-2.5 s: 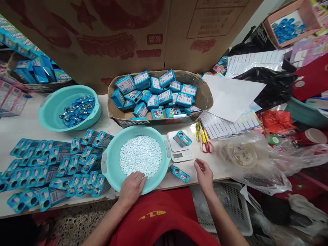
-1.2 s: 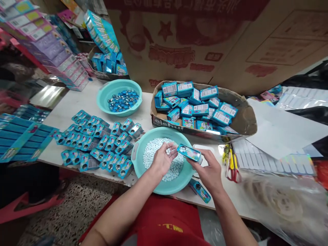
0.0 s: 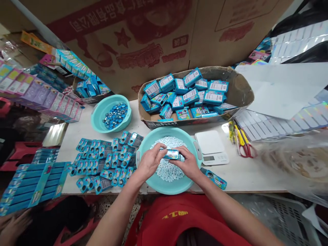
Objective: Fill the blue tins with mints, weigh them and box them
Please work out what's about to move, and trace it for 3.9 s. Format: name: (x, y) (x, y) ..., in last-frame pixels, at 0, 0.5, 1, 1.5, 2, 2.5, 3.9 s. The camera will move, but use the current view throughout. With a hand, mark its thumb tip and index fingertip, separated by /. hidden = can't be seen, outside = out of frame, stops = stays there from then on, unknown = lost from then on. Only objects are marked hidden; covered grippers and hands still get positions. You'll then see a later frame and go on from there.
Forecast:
blue mint tin: (172, 154) (164, 156) (135, 122) (137, 128) stops
blue mint tin: (214, 179) (214, 179) (214, 179) (224, 176) (200, 163) (198, 160) (215, 142)
left hand: (163, 148)/(165, 150) (160, 161)/(163, 150) (134, 125)/(129, 120) (183, 156)/(184, 152) (170, 172)/(168, 174) (160, 151)/(160, 158) (167, 150)/(167, 157)
right hand: (169, 159)/(171, 151) (166, 161)/(167, 148) (217, 178)/(223, 166) (220, 177)/(226, 172) (196, 166)/(202, 158) (197, 162)/(203, 154) (222, 148)/(228, 141)

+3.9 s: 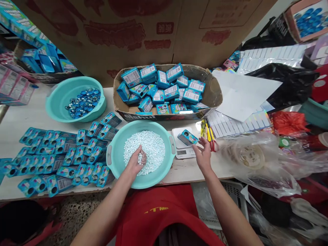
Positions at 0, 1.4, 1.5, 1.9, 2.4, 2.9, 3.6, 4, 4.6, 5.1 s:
blue mint tin: (188, 138) (153, 151) (154, 151) (189, 134) (187, 134) (187, 134) (184, 133) (184, 133) (186, 133) (187, 134)
left hand: (142, 145)/(142, 152) (129, 128)/(133, 144) (127, 129)/(131, 146) (140, 163)/(139, 160) (141, 163)/(142, 162) (142, 163)/(143, 163) (139, 169)/(144, 163) (146, 160)/(145, 161) (180, 129)/(185, 130) (178, 125)/(178, 124)
right hand: (193, 143)/(198, 137) (151, 156)/(153, 149) (155, 156)/(158, 148) (187, 139)/(194, 134) (193, 145)/(200, 139) (197, 156)/(197, 153) (186, 126)/(184, 123) (186, 130)/(184, 130) (202, 157)/(201, 154) (205, 161)/(203, 159)

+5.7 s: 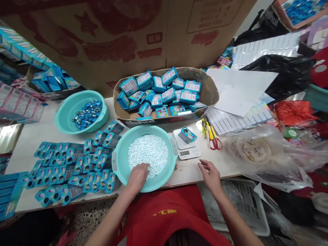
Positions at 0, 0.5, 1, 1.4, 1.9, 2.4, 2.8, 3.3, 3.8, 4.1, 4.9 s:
blue mint tin: (188, 135) (187, 134) (167, 147) (162, 155) (94, 120) (99, 123) (102, 125) stops
blue mint tin: (137, 97) (137, 97) (137, 97) (137, 97) (137, 97) (137, 97) (143, 95) (163, 156) (168, 149) (168, 150) (165, 148)
left hand: (146, 170)/(149, 166) (152, 161)/(153, 158) (150, 140)/(156, 143) (152, 167)/(151, 148) (95, 124)/(90, 117) (110, 113)/(109, 110) (137, 98)/(138, 93) (146, 144)/(147, 139) (157, 157)/(156, 149) (155, 173)/(155, 172) (156, 169)/(157, 166)
right hand: (199, 163)/(199, 160) (184, 135)/(190, 130) (164, 151)/(165, 143) (159, 161)/(163, 151) (156, 160)/(162, 146) (156, 157)/(160, 146) (157, 156)/(160, 146) (159, 155)/(163, 147) (165, 149)/(173, 145) (164, 149)/(172, 146) (159, 151)/(167, 145)

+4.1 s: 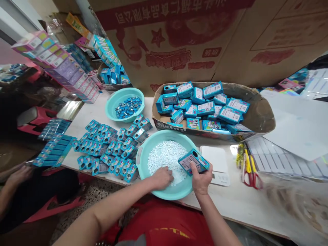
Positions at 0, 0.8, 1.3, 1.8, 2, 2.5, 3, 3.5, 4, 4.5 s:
blue mint tin: (194, 163) (190, 160) (172, 168) (174, 164) (175, 165) (176, 167) (174, 168) (188, 165) (188, 163) (174, 168)
left hand: (172, 181)/(172, 180) (175, 178)/(175, 175) (164, 148)/(164, 150) (168, 145)/(168, 147) (168, 145)/(169, 148) (166, 146)/(169, 149) (170, 149)/(172, 151) (175, 155)/(176, 156) (169, 186)/(169, 181) (163, 152)/(164, 155)
right hand: (192, 161)/(200, 161) (186, 161)/(195, 157) (169, 170)/(172, 164) (171, 168)/(174, 163) (171, 168)/(174, 163) (171, 169)/(174, 163) (171, 168)/(173, 162) (186, 168)/(191, 161) (185, 165)/(192, 161) (171, 170)/(174, 165)

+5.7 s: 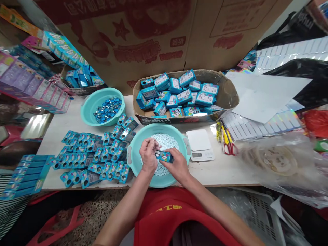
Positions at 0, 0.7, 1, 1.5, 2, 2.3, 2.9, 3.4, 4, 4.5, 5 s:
blue mint tin: (164, 156) (168, 152) (177, 147) (202, 137) (202, 137) (202, 137) (202, 137) (203, 138) (174, 152) (168, 155) (204, 138)
left hand: (155, 140)/(156, 142) (153, 154)/(154, 153) (152, 161)/(153, 159) (154, 161)/(154, 158) (155, 160)/(155, 158) (154, 161)/(154, 159) (165, 170)/(167, 172) (161, 148)/(164, 153) (158, 136)/(159, 144) (156, 138)/(159, 142) (155, 168)/(154, 163)
right hand: (162, 158)/(163, 151) (164, 156)/(167, 149) (178, 150)/(182, 142) (208, 141)/(217, 135) (217, 155)/(219, 154) (216, 154)/(218, 153) (214, 153)/(215, 152) (209, 141)/(214, 135) (172, 154)/(174, 147) (166, 157)/(168, 151) (202, 138)/(207, 134)

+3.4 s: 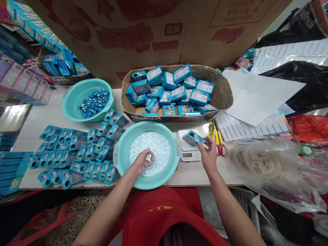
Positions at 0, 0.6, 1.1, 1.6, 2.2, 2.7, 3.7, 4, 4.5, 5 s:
blue mint tin: (194, 139) (162, 154) (156, 157) (193, 140) (192, 139) (192, 139) (159, 156) (161, 154) (194, 140) (193, 139)
left hand: (150, 149)/(152, 154) (143, 139)/(144, 147) (141, 141)/(144, 145) (142, 168)/(142, 163) (141, 147)/(141, 153) (143, 145)/(144, 148) (144, 139)/(149, 149) (143, 138)/(149, 147) (145, 157)/(145, 157) (146, 164)/(146, 164)
right hand: (198, 143)/(204, 137) (159, 158)/(161, 149) (153, 160)/(155, 153) (191, 140)/(197, 135) (206, 150)/(209, 147) (197, 143)/(204, 137) (156, 158)/(158, 152) (158, 157)/(160, 150) (190, 142)/(197, 137) (195, 143)/(203, 137)

